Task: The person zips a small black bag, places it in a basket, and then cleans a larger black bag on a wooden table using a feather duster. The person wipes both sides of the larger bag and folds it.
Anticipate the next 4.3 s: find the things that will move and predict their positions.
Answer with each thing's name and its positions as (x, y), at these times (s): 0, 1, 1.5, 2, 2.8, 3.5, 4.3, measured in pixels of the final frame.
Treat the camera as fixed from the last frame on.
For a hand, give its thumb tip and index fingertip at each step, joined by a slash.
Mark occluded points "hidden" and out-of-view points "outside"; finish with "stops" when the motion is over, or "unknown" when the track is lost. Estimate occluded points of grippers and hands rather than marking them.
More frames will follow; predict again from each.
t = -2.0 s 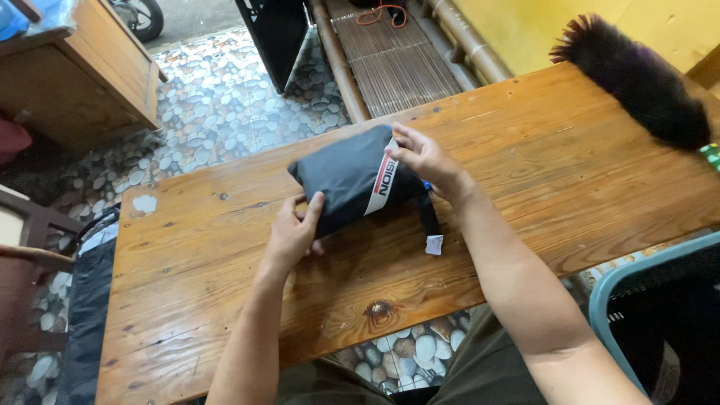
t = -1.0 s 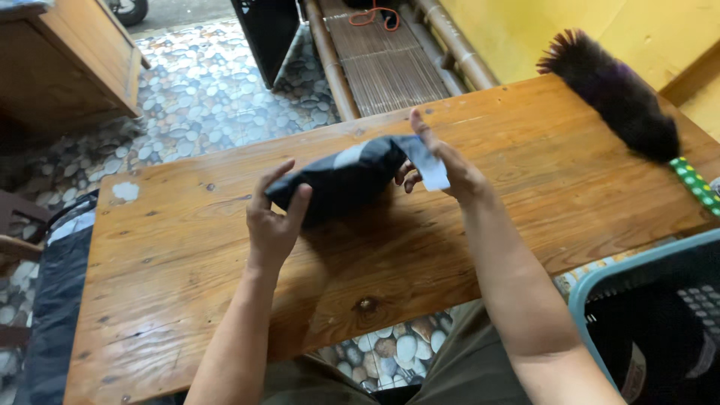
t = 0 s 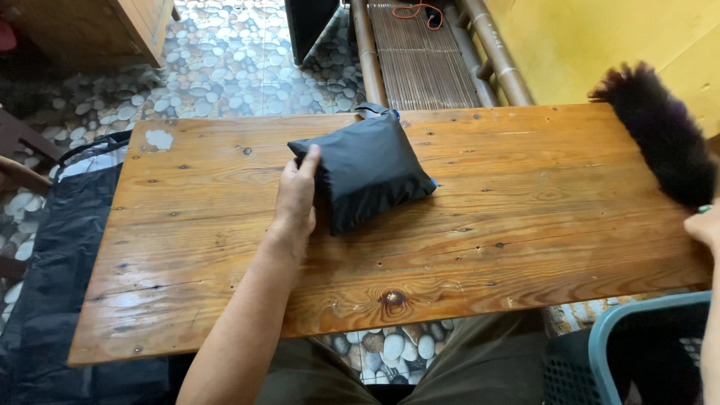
small black zip pouch: (366, 171) (355, 181) (377, 166) (386, 166) (416, 159) (392, 178) (392, 181)
feather duster with green handle: (577, 156) (422, 173) (661, 136) stops
left hand: (314, 146)/(321, 150) (264, 145)/(327, 145) (348, 159)/(334, 140) (363, 168)/(345, 150) (349, 161)/(338, 136) (369, 157)/(358, 165) (367, 157)/(358, 164)

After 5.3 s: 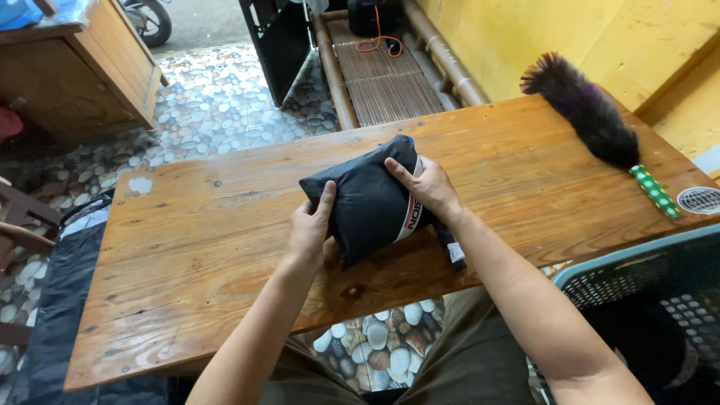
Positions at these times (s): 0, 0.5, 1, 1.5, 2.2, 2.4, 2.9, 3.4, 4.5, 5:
small black zip pouch: (367, 200) (382, 207) (397, 211) (405, 214) (646, 260) outside outside outside outside outside
teal plastic laundry basket: (647, 321) (647, 321) (647, 321) (647, 321) (647, 321) (647, 321) (647, 321) (647, 321) outside outside
left hand: (340, 180)/(337, 196) (345, 186)/(346, 200) (362, 196)/(357, 204) (371, 200)/(366, 208) (551, 271)/(551, 280) (635, 323)/(628, 330) outside/(689, 397) outside outside outside
right hand: (383, 162)/(399, 174) (410, 159)/(411, 180) (427, 158)/(419, 182) (434, 158)/(425, 180) (629, 219)/(620, 221) (718, 282)/(691, 266) outside outside outside outside

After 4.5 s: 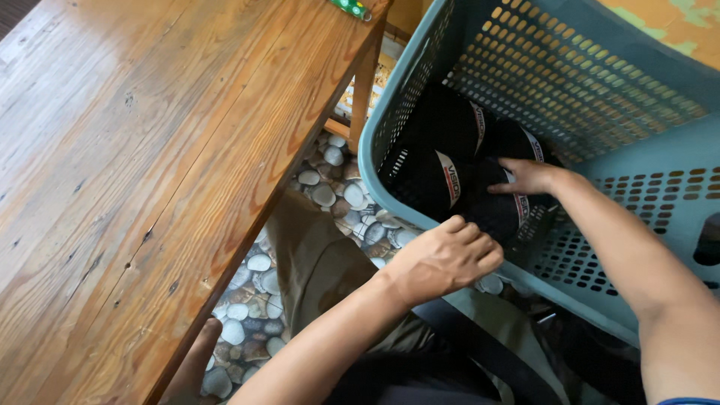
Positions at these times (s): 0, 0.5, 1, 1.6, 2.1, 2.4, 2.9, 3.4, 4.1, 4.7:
small black zip pouch: (497, 205) (487, 213) (469, 236) (469, 236) hidden hidden hidden hidden hidden hidden
teal plastic laundry basket: (540, 163) (530, 175) (495, 196) (477, 207) stops
left hand: (495, 251)/(489, 256) (461, 278)/(473, 270) (421, 292)/(435, 280) (318, 364)/(319, 338) outside outside outside outside outside outside
right hand: (483, 196)/(491, 169) (486, 199)/(494, 172) (466, 172)/(468, 150) (394, 158)/(411, 161) (92, 360)/(57, 322) (95, 365)/(58, 330) (57, 373)/(10, 355) outside outside outside

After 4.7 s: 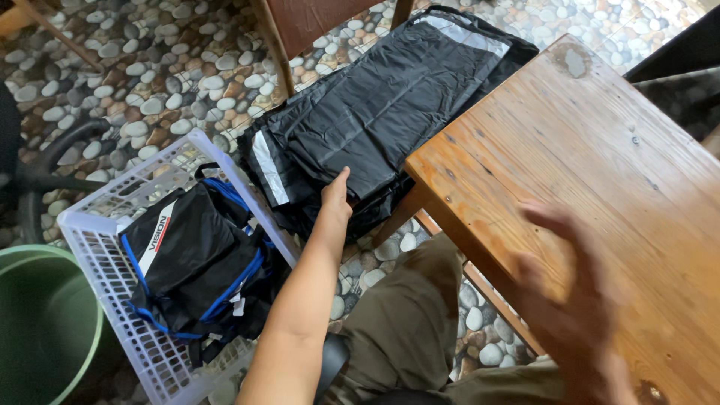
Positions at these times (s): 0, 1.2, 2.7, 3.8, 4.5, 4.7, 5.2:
large flat black bag with reflective stripe: (377, 110) (344, 129) (558, 196) outside outside outside outside
left hand: (347, 166)/(341, 183) (308, 158)/(302, 159) (331, 165)/(352, 157) (602, 172)/(595, 154) (643, 170)/(626, 124) (634, 174)/(620, 131) (616, 159)/(629, 136)
right hand: (527, 251)/(531, 217) (377, 182)/(373, 198) (716, 306)/(708, 299) outside outside outside outside

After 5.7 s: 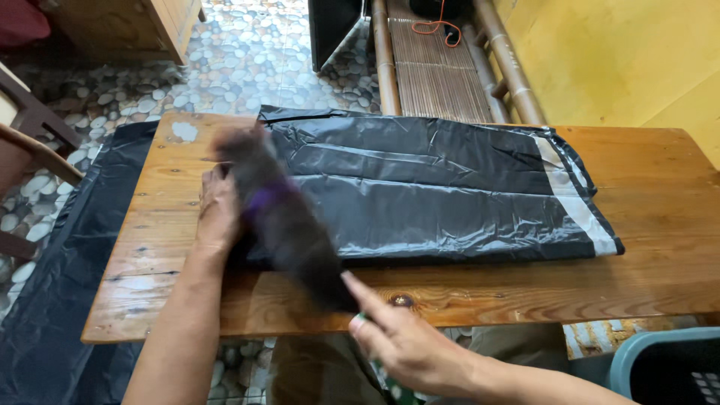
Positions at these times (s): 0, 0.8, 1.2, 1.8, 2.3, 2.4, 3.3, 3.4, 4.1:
feather duster with green handle: (290, 231) (495, 204) (419, 216) (569, 210) (424, 215) (477, 201) (512, 194) (593, 188) (595, 160)
left hand: (249, 180)/(243, 165) (280, 192)/(262, 165) (274, 183)/(264, 165) (279, 184)/(265, 167) (280, 188)/(264, 167) (282, 190)/(263, 167) (285, 193)/(263, 168) (286, 193)/(264, 169) (279, 187)/(263, 167)
right hand: (360, 323)/(350, 274) (520, 278)/(528, 256) (453, 330)/(441, 284) (531, 275)/(530, 281) (450, 315)/(440, 275) (501, 292)/(502, 264) (536, 276)/(537, 257) (598, 262)/(599, 253) (583, 252)/(578, 228)

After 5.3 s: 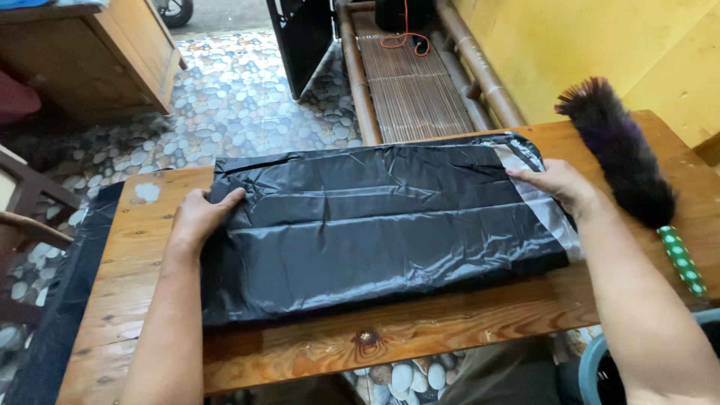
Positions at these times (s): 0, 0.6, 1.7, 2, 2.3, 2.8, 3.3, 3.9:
feather duster with green handle: (630, 166) (630, 166) (630, 166) (611, 158) (556, 171) (261, 287) (297, 264) (309, 273)
large flat black bag with reflective stripe: (382, 228) (379, 249) (386, 226) stops
left hand: (242, 192)/(223, 203) (224, 219)/(220, 219) (204, 287)/(239, 269) (224, 289)/(221, 259) (245, 293)/(227, 258) (233, 289)/(211, 254) (250, 296)/(219, 252) (252, 294)/(226, 253)
right hand: (504, 174)/(516, 176) (522, 196)/(518, 188) (625, 197)/(599, 174) (643, 219)/(654, 226) (602, 208)/(611, 204) (410, 323)/(392, 274) (425, 330)/(401, 283) (437, 359)/(409, 304)

